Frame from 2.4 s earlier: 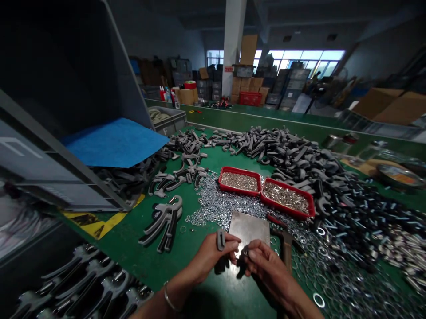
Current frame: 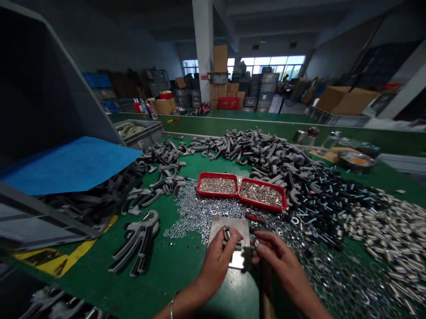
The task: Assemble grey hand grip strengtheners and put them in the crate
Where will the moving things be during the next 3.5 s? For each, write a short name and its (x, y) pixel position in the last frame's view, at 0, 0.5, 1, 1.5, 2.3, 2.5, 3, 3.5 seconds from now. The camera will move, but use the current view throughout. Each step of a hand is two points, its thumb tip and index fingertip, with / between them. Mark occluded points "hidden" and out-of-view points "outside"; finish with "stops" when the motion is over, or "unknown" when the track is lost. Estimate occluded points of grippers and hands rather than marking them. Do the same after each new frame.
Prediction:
grey and black slotted gripper handle: (233, 245) (235, 253) (229, 245) (243, 251) (234, 252) (234, 258) (227, 259) (229, 258)
steel coil spring: (226, 234) (231, 237) (222, 225) (234, 231) (232, 237) (234, 248) (226, 246) (225, 246)
adjustment screw with black knob: hidden hidden (344, 246) (279, 254) (243, 257) (242, 267) (235, 266) (240, 262)
left hand: (236, 234)/(239, 239) (238, 241)/(240, 241) (235, 231)/(235, 238) (244, 233)/(247, 243) (236, 245)/(237, 249) (237, 254)/(237, 258) (231, 251)/(230, 257) (230, 249)/(233, 252)
right hand: (264, 243)/(260, 238) (242, 264)/(238, 252) (336, 248)/(335, 248) (295, 263)/(292, 251) (244, 257)/(244, 276) (245, 255)/(242, 292) (233, 272)/(231, 281) (238, 260)/(237, 281)

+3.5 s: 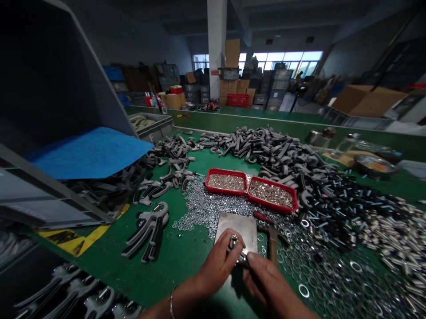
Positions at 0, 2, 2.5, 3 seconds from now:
grey and black slotted gripper handle: (238, 253) (233, 234) stops
steel coil spring: (233, 241) (245, 227) stops
adjustment screw with black knob: (248, 258) (238, 240) stops

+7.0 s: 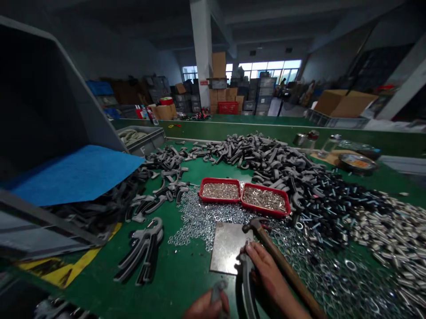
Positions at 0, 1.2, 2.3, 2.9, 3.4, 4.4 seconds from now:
grey and black slotted gripper handle: hidden (234, 294) (222, 244) (224, 244) (234, 244) (237, 248)
grey and black hooked gripper handle: (246, 282) (246, 287) (234, 254) (234, 254) (233, 256) (241, 255)
wooden-handled claw hammer: (280, 261) (280, 261) (280, 261) (280, 261) (280, 261) (260, 246)
right hand: (248, 244)/(246, 254) (242, 286)/(235, 276) (262, 196)/(260, 194) (249, 231)/(249, 236) (251, 236)/(251, 240) (265, 257)/(263, 260)

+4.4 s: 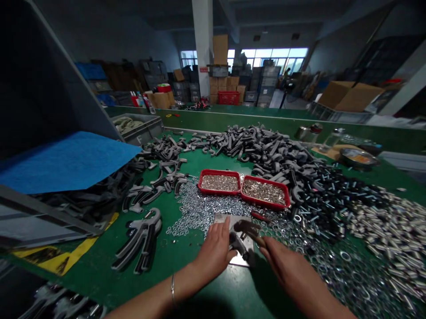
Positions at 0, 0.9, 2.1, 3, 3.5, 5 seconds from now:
grey and black slotted gripper handle: (234, 241) (225, 242) (223, 242) (224, 240) (222, 248) (223, 248)
wooden-handled claw hammer: (258, 239) (280, 258) stops
small red-handled tool: (260, 216) (258, 210) (240, 201) (230, 219) (283, 212) (275, 217)
left hand: (234, 250)/(232, 221) (227, 251)/(226, 230) (229, 249)/(227, 230) (229, 247)/(227, 231) (225, 219)/(228, 212) (223, 230)/(225, 233)
right hand: (263, 250)/(261, 253) (265, 216)/(264, 218) (239, 202)/(238, 207) (231, 225)/(232, 224) (275, 212)/(278, 208) (248, 244)/(250, 250)

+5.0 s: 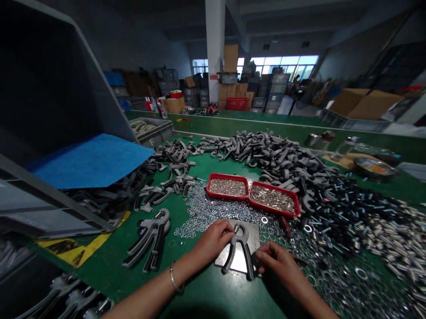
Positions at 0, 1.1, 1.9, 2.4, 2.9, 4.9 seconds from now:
grey and black slotted gripper handle: (230, 253) (230, 251) (229, 250) (229, 250) (229, 250) (163, 241)
grey and black hooked gripper handle: (246, 250) (248, 254) (246, 249) (246, 249) (246, 249) (185, 231)
steel coil spring: (236, 229) (237, 229) (235, 229) (235, 229) (235, 229) (176, 214)
wooden-handled claw hammer: (292, 266) (292, 266) (278, 249) (268, 238) (274, 244) hidden
left hand: (232, 234)/(233, 237) (224, 231)/(224, 233) (215, 233)/(219, 231) (216, 230)/(218, 236) (238, 218)/(238, 225) (166, 227)/(170, 222)
right hand: (256, 250)/(259, 257) (239, 238)/(239, 240) unknown

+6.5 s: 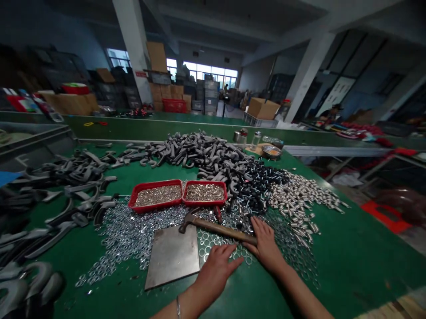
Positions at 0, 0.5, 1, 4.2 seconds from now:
steel coil spring: hidden (297, 236) hidden (186, 258)
left hand: (235, 266)/(245, 258) (254, 300)/(260, 291) (76, 315)/(99, 284) (172, 268)/(170, 254)
right hand: (246, 244)/(252, 219) (297, 234)/(300, 245) unknown

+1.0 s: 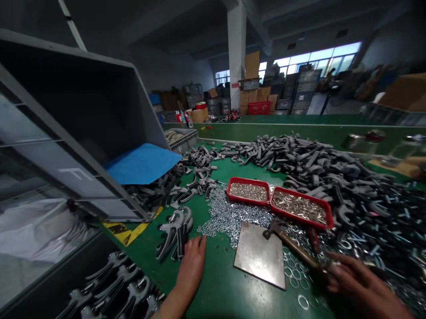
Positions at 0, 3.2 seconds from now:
left hand: (198, 251)/(208, 239) (265, 267)/(262, 252)

